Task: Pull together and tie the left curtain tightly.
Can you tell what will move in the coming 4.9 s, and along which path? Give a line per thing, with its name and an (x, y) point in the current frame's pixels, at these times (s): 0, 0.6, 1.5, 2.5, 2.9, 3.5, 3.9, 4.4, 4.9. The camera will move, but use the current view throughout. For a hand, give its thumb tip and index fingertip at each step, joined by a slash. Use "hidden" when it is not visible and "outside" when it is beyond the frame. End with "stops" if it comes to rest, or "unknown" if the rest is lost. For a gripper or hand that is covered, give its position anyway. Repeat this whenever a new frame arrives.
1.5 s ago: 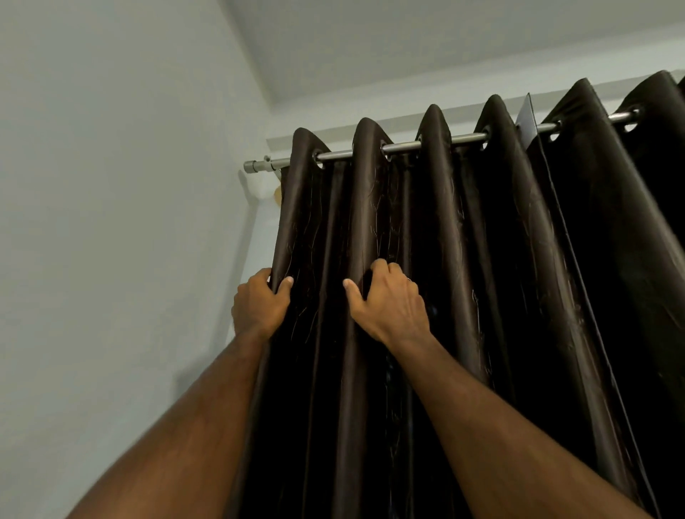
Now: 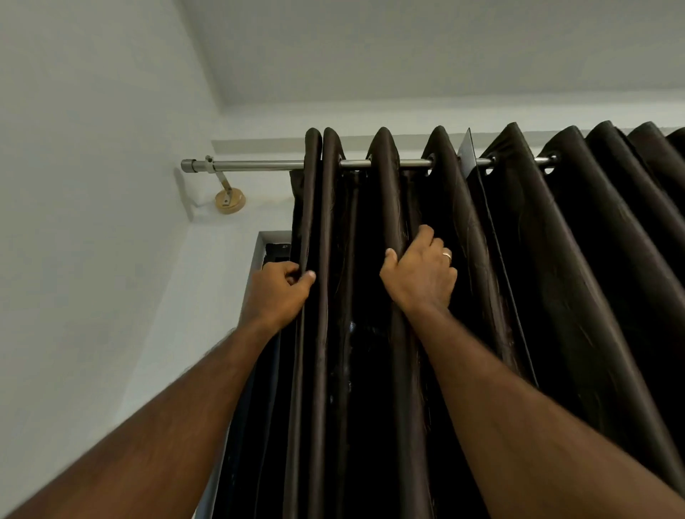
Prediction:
dark brown curtain: (369, 321) (347, 307) (329, 326) outside outside outside outside outside outside
left hand: (310, 271)/(308, 278) (292, 268)/(302, 261) (314, 293)/(311, 272) outside outside outside outside outside outside
right hand: (389, 254)/(422, 235) (311, 254)/(307, 241) (358, 266)/(356, 264) outside outside outside outside outside outside

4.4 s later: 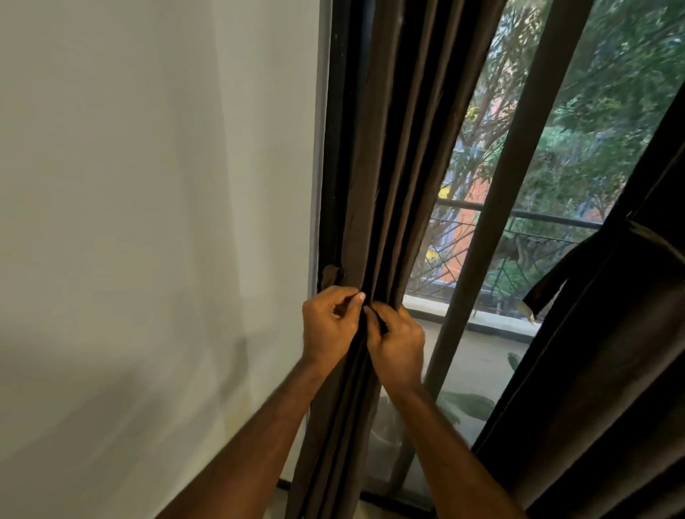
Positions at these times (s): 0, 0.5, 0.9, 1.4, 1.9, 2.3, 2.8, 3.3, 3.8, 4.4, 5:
dark brown curtain: (375, 251) (385, 266) (389, 261) (380, 254) (386, 255) (393, 255) (385, 253) (389, 259) (383, 261) (371, 261) (362, 261)
left hand: (359, 294)/(359, 291) (347, 294)/(350, 296) (369, 305)/(373, 307) (382, 303)/(374, 315) (350, 296)/(350, 298) (367, 305)/(368, 307) (347, 302)/(346, 297) (355, 311)/(360, 305) (350, 308)/(350, 306) (334, 305)/(335, 301) (348, 306)/(343, 304)
right hand: (370, 311)/(367, 306) (394, 329)/(400, 316) (384, 326)/(384, 319) (377, 326)/(374, 325) (412, 330)/(412, 334) (371, 330)/(366, 322) (404, 306)/(420, 294) (364, 327)/(359, 325) (372, 333)/(362, 318) (396, 329)/(397, 334) (350, 339)/(340, 328)

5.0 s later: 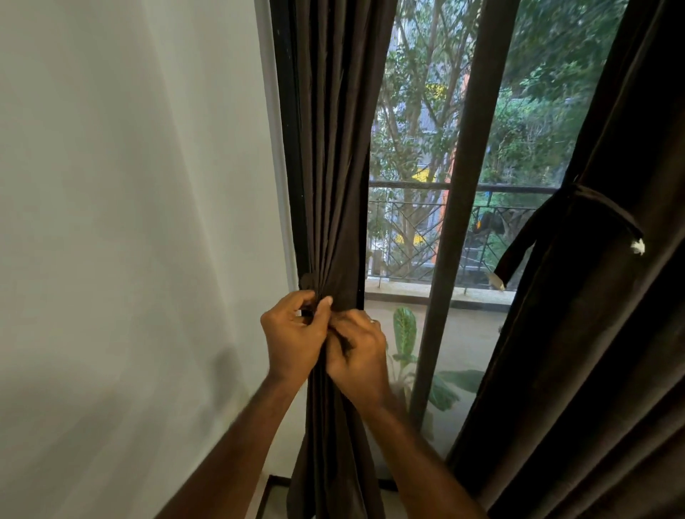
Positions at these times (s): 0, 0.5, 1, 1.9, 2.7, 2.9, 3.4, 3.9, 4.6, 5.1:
dark brown curtain: (336, 251) (322, 248) (325, 253) (323, 256) (313, 257) (310, 259) (296, 254) (294, 247) (332, 246) (339, 241)
brown fabric curtain tie: hidden hidden hidden hidden (316, 309) (316, 309) (316, 309) (307, 293) (319, 308) (338, 312)
left hand: (326, 298)/(322, 296) (300, 297)/(298, 291) (300, 295)/(299, 299) (300, 301)/(298, 305) (298, 302)/(302, 311) (311, 302)/(305, 310) (289, 304)/(285, 313) (285, 303)/(280, 313) (305, 300)/(307, 290) (332, 309)/(335, 304)
right hand: (334, 330)/(322, 320) (345, 296)/(352, 280) (331, 325)/(329, 311) (349, 306)/(357, 285) (314, 331)/(308, 319) (312, 332)/(301, 327) (330, 308)/(337, 289) (327, 301)/(329, 302) (326, 316)/(333, 304) (349, 314)/(340, 307)

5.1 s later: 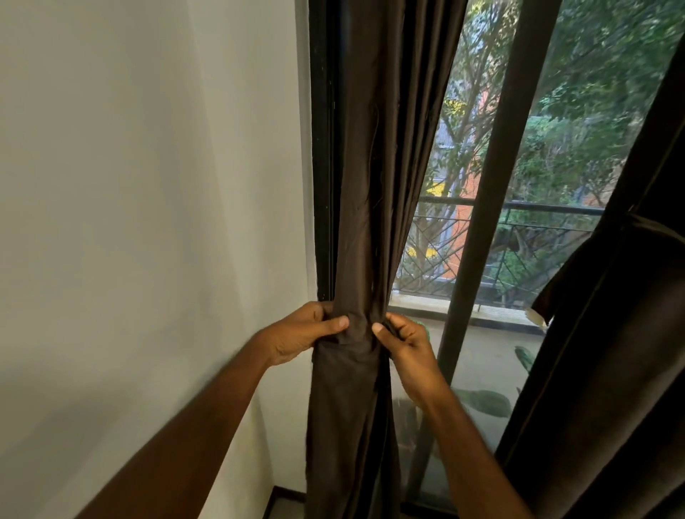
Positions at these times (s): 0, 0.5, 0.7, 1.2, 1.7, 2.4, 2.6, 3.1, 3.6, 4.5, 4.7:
dark brown curtain: (366, 251) (366, 252) (367, 253) (373, 260) (387, 252) (373, 230) (367, 232) (381, 237) (375, 246) (368, 257) (367, 257)
brown fabric curtain tie: (385, 323) (369, 310) (366, 310) (345, 299) (371, 282) (398, 264) (420, 299) (427, 289) (382, 301) (371, 303) (366, 300)
left hand: (359, 319)/(358, 314) (346, 293)/(332, 315) (358, 312)/(369, 323) (362, 318)/(376, 314) (336, 268)/(342, 281) (366, 281)/(364, 263) (366, 293)/(373, 276) (378, 291)/(365, 291) (359, 309)/(376, 306) (364, 317)/(365, 313) (353, 300)/(357, 310)
right hand: (372, 325)/(364, 317) (378, 311)/(380, 313) (376, 313)/(381, 318) (361, 327)/(350, 341) (413, 270)/(444, 256) (404, 286)/(398, 285) (415, 268)/(400, 270) (408, 294)/(408, 303) (382, 302)/(364, 303) (356, 325)/(347, 324) (357, 334)/(345, 328)

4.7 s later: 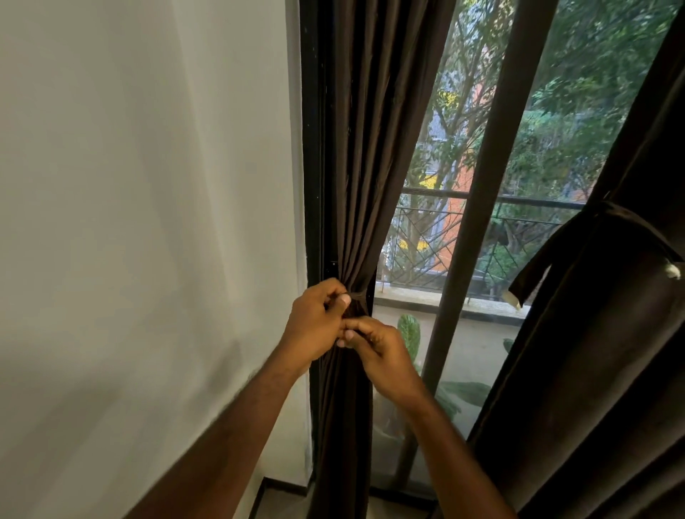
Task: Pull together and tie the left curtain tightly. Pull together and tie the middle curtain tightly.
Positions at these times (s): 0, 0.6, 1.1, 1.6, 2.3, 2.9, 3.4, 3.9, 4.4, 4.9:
dark brown curtain: (359, 251) (371, 256) (357, 259) (355, 250) (363, 238) (367, 244) (356, 251) (355, 250) outside outside
brown fabric curtain tie: (356, 302) (360, 317) (350, 300) (353, 309) (355, 313) (350, 305) (351, 295) (351, 293) (375, 272) (375, 272)
left hand: (343, 296)/(348, 306) (364, 323)/(364, 329) (347, 307)/(350, 322) (357, 315)/(343, 321) (351, 303)/(348, 319) (351, 304)/(358, 315) (325, 266)/(331, 283) (329, 269)/(329, 280) (362, 233)/(354, 242) outside
right hand: (348, 331)/(335, 325) (365, 307)/(361, 301) (355, 325)/(351, 302) (351, 320)/(353, 326) (352, 322)/(356, 335) (352, 309)/(357, 337) (374, 305)/(378, 335) (367, 301)/(375, 324) (389, 251)/(400, 254) outside

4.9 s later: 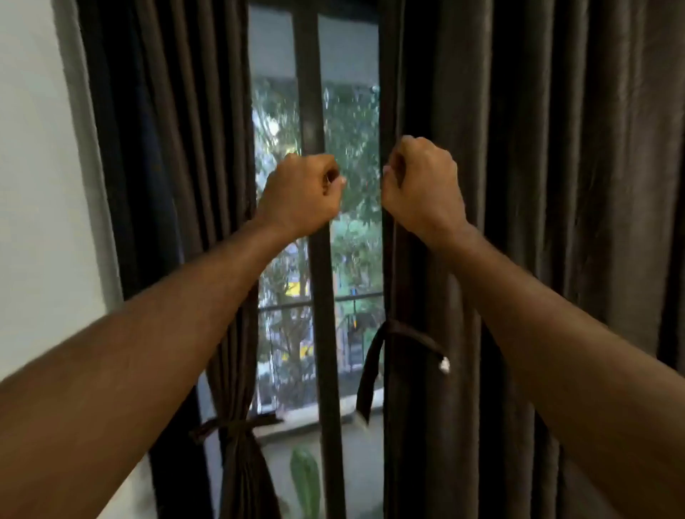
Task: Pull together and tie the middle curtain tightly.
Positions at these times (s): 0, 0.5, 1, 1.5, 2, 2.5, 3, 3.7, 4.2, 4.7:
dark brown curtain: (471, 278) (513, 74) (502, 35) (465, 16) (498, 34) (503, 44) (498, 35) (499, 56) (485, 51) (482, 57)
left hand: (342, 178)/(331, 187) (433, 66)/(405, 37) (383, 2)/(379, 21) outside/(354, 3) outside outside/(424, 14) outside/(399, 24) (411, 29)/(400, 47) (418, 16)/(400, 39) (467, 10)/(433, 19)
right hand: (392, 167)/(398, 172) (476, 35)/(494, 5) outside outside outside outside outside outside outside (444, 9)/(423, 4)

